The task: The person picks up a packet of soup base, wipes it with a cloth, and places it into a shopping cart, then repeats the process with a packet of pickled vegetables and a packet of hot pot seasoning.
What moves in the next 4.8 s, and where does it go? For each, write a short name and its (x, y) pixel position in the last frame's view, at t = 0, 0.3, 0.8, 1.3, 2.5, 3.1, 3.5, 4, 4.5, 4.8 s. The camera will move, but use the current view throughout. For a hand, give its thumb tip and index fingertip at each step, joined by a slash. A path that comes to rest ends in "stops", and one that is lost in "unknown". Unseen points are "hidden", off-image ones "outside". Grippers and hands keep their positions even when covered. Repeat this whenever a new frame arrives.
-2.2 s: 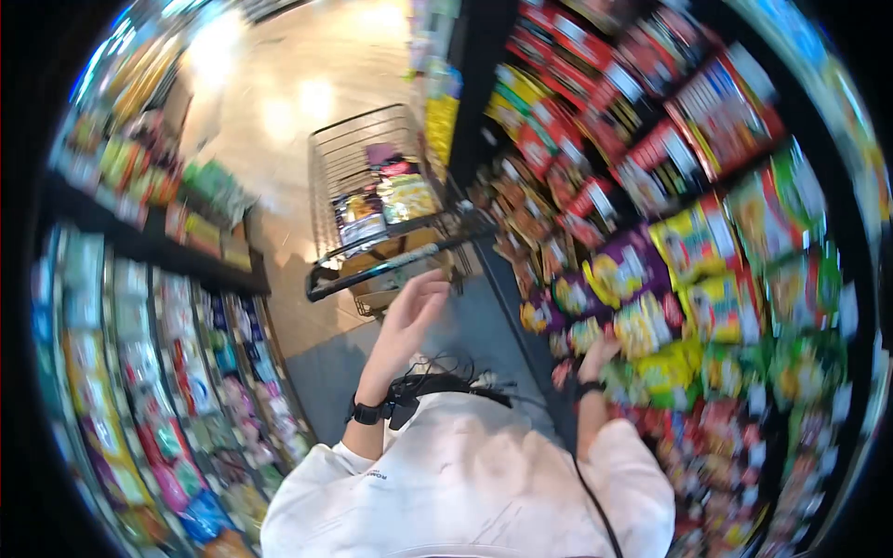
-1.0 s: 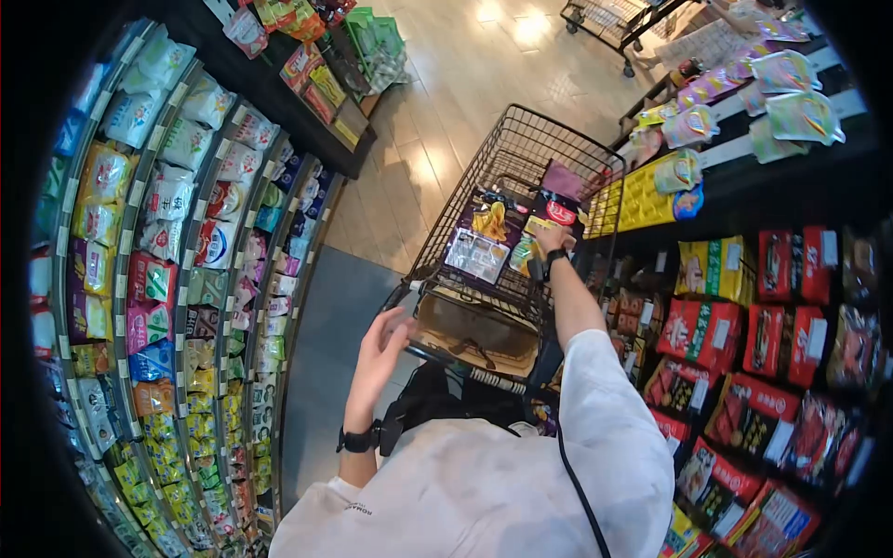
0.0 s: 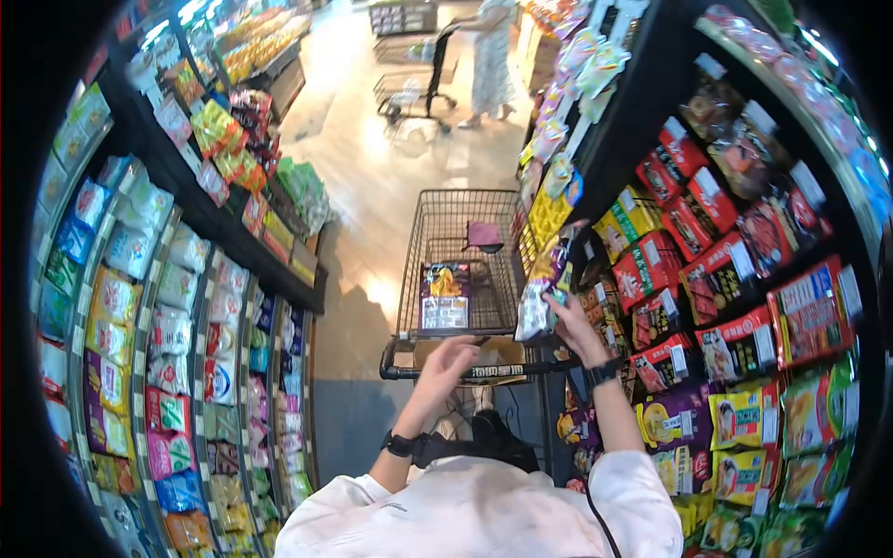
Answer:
black wire shopping cart: (467, 279) (467, 279) (467, 279) (467, 279) (467, 279) (467, 279) (467, 279) (469, 289) (483, 294) (490, 294)
purple fish soup seasoning packet: (547, 282) (600, 384) (690, 480) (699, 500) (641, 509) (655, 495) (662, 471) (651, 466) hidden hidden
left hand: (469, 352)/(474, 339) (559, 421)/(562, 387) (664, 499)/(681, 480) (682, 512)/(701, 489) (656, 498)/(651, 477) (660, 499)/(655, 477) (636, 458)/(631, 437) (557, 382)/(534, 351) (578, 370)/(583, 353) (585, 369)/(588, 343)
right hand: (547, 297)/(543, 289) (606, 403)/(594, 383) (695, 495)/(683, 470) (697, 525)/(685, 493) (643, 524)/(644, 517) (654, 511)/(656, 506) (670, 484)/(673, 485) (633, 480)/(629, 479) (620, 353)/(619, 344) (581, 298)/(575, 291)

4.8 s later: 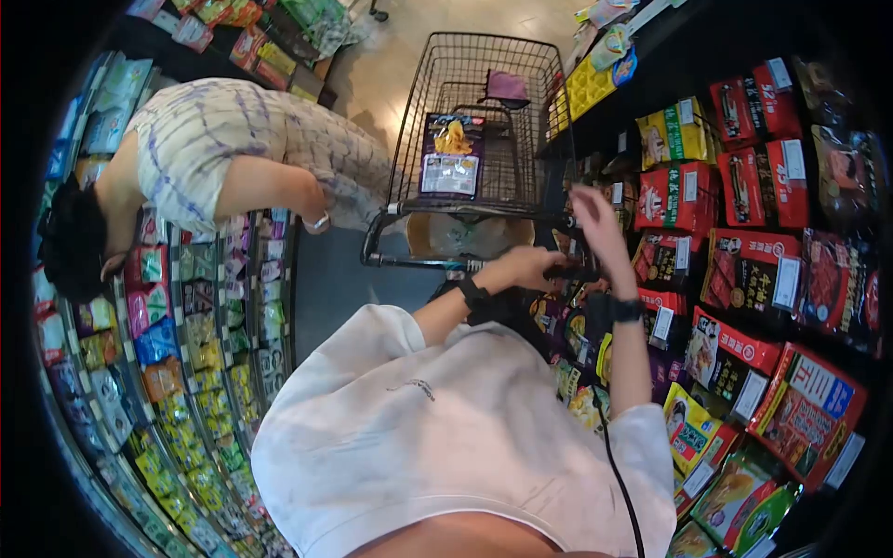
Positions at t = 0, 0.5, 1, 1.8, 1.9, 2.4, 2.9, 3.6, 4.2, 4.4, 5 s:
black wire shopping cart: (481, 153) (486, 140) (481, 136) (496, 168) (496, 168) (498, 212) (511, 305) (511, 305) (497, 234) (501, 238) (500, 243)
purple fish soup seasoning packet: (451, 155) (461, 152) (461, 144) (617, 293) (628, 346) (598, 458) (592, 450) (581, 464) (560, 453) (562, 453) (580, 454)
left hand: (550, 289)/(568, 258) (527, 276)/(546, 254) (528, 273)/(540, 253) (588, 275)/(588, 253) (597, 321)/(600, 295) (531, 278)/(515, 233) (562, 361)/(550, 305) (587, 435)/(592, 412) (533, 282)/(517, 240) stops
right hand: (576, 203)/(574, 189) (469, 153)/(474, 156) (471, 162)/(468, 155) (601, 337)/(618, 308) (606, 368)/(623, 344) (584, 461)/(593, 444) (580, 448)/(589, 433) (583, 458)/(592, 435) (559, 456)/(558, 448) (563, 456)/(561, 447) (575, 456)/(578, 447)

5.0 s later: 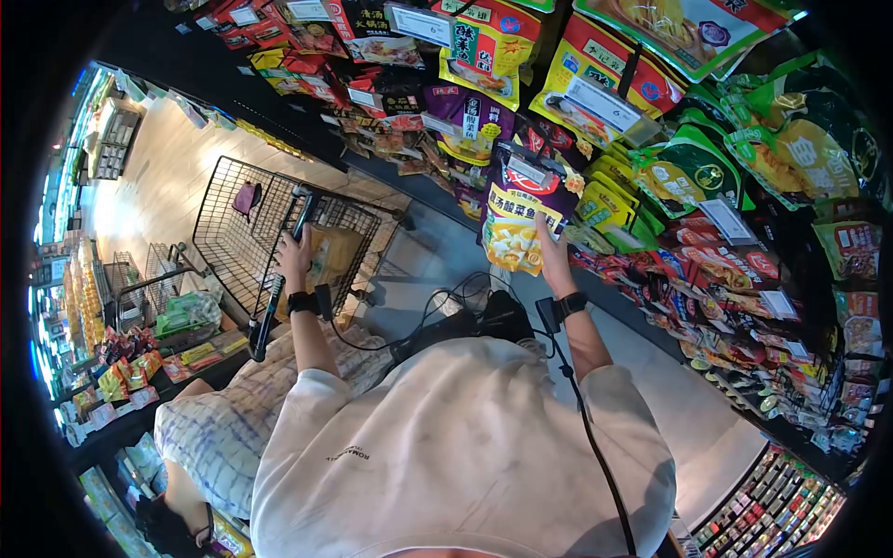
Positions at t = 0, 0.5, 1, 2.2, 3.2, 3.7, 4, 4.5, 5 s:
purple fish soup seasoning packet: (527, 209) (532, 193) (534, 177) (526, 180) (522, 192) stops
yellow and red pickled vegetable packet: (488, 52) (488, 52) (488, 52) (488, 52) (488, 52) (488, 52) (488, 52) (491, 45) (425, 151)
left hand: (307, 225)/(284, 232) (308, 225)/(285, 233) (310, 225)/(288, 231) (337, 227)/(324, 219) (343, 222)/(327, 209) (338, 235)/(308, 221) (333, 254)/(304, 247) (330, 263)/(302, 255) (335, 265)/(301, 255)
right hand: (538, 218)/(540, 210) (553, 189)/(551, 192) (548, 181)/(559, 186) (547, 177)/(553, 176) (518, 241)/(506, 234) (579, 34)/outside (477, 132)/(506, 93) (475, 66)/(502, 58) (438, 177)/(416, 170)

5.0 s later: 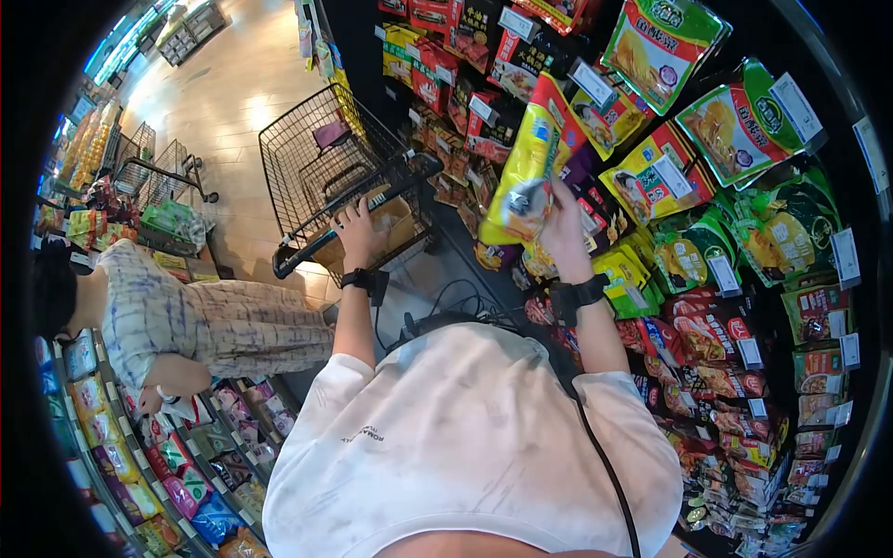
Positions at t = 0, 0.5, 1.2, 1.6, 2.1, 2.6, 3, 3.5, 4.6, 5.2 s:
yellow and red pickled vegetable packet: (532, 163) (583, 208) (637, 221) (650, 221) (660, 226) (662, 225) (663, 223) (669, 222) (585, 148) (578, 139)
left hand: (387, 222)/(361, 198) (384, 228)/(361, 197) (381, 231)/(360, 197) (380, 230)/(359, 197) (380, 231)/(358, 198) (381, 230)/(359, 196) (380, 230)/(359, 196) (385, 223)/(358, 194) (378, 243)/(357, 198) (377, 240)/(355, 199)
right hand: (558, 174)/(539, 165) (559, 181)/(544, 194) (606, 199)/(592, 214) (624, 201)/(617, 217) (636, 207)/(632, 228) (643, 215)/(638, 234) (643, 211)/(639, 232) (647, 206)/(637, 233) (619, 156)/(605, 165) (615, 144)/(600, 151)

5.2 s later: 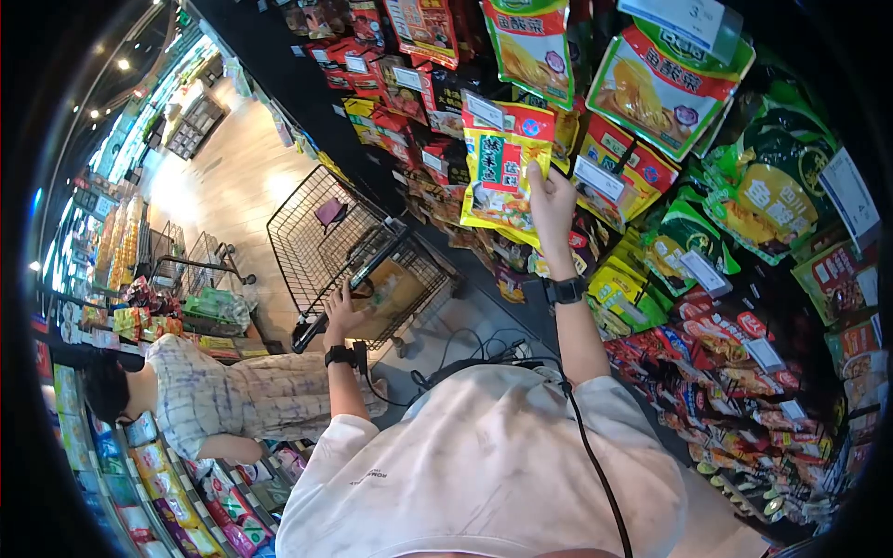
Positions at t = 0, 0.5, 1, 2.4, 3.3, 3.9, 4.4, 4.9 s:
black wire shopping cart: (349, 258) (338, 253) (328, 253) stops
yellow and red pickled vegetable packet: (505, 170) (536, 149) (538, 127) stops
black and red hot pot soup packet: hidden (446, 107) (446, 107) (441, 109) (317, 224) (259, 281) (276, 266) (274, 267)
left hand: (372, 311)/(346, 279) (356, 295)/(341, 273) (277, 431)/(230, 394) (348, 327)/(339, 305) (266, 291)/(265, 296) (265, 288)/(262, 290) (285, 276)/(279, 288) (282, 276)/(279, 287)
right hand: (533, 165)/(525, 176) (555, 142)/(548, 160) (553, 188)/(563, 174) (456, 117)/(473, 109) (348, 207)/(353, 208) (240, 176)/(244, 182) (329, 218)/(327, 216) (343, 223)/(344, 220)

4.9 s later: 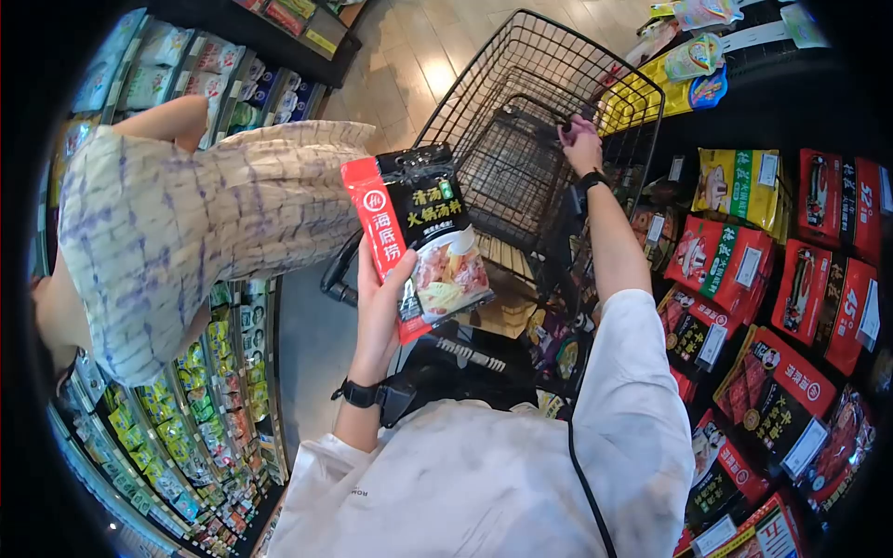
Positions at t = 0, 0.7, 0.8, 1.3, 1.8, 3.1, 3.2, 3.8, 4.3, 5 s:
black and red hot pot soup packet: (417, 240) (382, 267) (374, 275) (302, 506) (288, 551) outside outside outside outside (328, 520)
pink cloth: (575, 131) (577, 118) (580, 106) (358, 402) (352, 484) (547, 556) outside outside outside (431, 483)
left hand: (410, 252)/(389, 224) (358, 280)/(359, 248) (342, 292)/(348, 251) (377, 395)/(345, 291) (317, 425)/(350, 400) (435, 554)/(463, 519) outside/(475, 540) outside outside/(482, 546) (289, 420)/(343, 395)
right hand: (565, 144)/(571, 141) (574, 135)/(588, 117) (576, 120)/(596, 90) (392, 415)/(385, 367) (365, 476)/(343, 471) (524, 551)/(548, 528) outside outside outside (400, 485)/(410, 448)

